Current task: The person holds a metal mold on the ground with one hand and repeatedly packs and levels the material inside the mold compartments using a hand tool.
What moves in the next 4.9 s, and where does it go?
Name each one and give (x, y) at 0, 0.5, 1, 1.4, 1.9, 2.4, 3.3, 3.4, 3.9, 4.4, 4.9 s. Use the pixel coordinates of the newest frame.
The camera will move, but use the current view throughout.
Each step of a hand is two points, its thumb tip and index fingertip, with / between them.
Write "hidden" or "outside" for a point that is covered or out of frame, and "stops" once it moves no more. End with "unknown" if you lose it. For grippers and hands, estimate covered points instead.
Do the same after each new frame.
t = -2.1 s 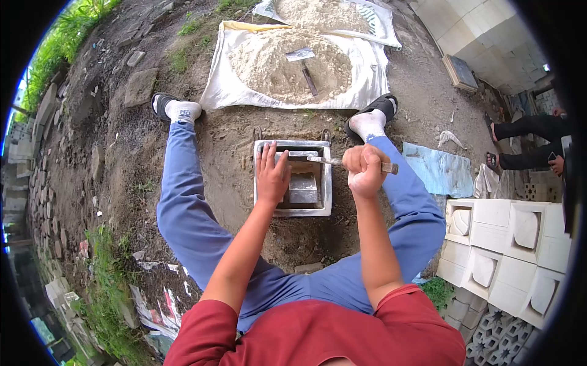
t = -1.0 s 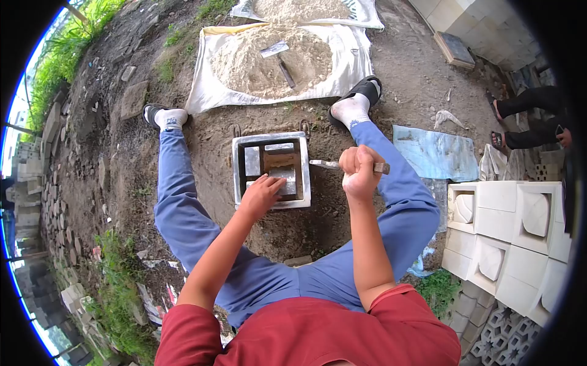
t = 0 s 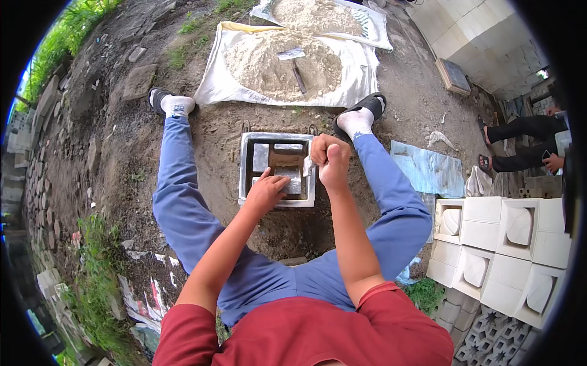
metal tamping tool with flat head: (311, 164) (309, 158) (303, 163) (304, 159) (313, 150) (302, 158) (302, 153) (301, 153) (306, 149) (304, 143) (303, 142)
left hand: (284, 195)/(290, 179) (286, 193)/(289, 178) (286, 193)/(290, 177) (286, 193)/(289, 177) (287, 193)/(288, 177) (286, 193)/(288, 178) (287, 191)/(288, 176) (285, 192)/(287, 178) (280, 151)/(284, 141) stops
right hand: (335, 144)/(321, 160) (337, 132)/(323, 156) (321, 145)/(314, 163) (326, 146)/(316, 163) (337, 136)/(325, 156) (325, 135)/(316, 157) (328, 139)/(315, 154) (327, 137)/(315, 153) (326, 135)/(317, 152) (327, 139)/(316, 152) (323, 136)/(314, 150)

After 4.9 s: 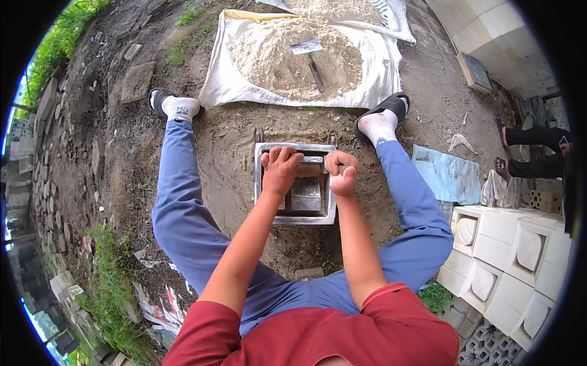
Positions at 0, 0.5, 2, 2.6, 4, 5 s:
metal tamping tool with flat head: (327, 166) (333, 165) (320, 174) (324, 181) (333, 191) (326, 194)
right hand: (352, 164)/(338, 171) (365, 158)/(347, 170) (340, 154)/(332, 169) (355, 158)/(341, 175) (363, 185)/(347, 193) (341, 186)/(334, 191)

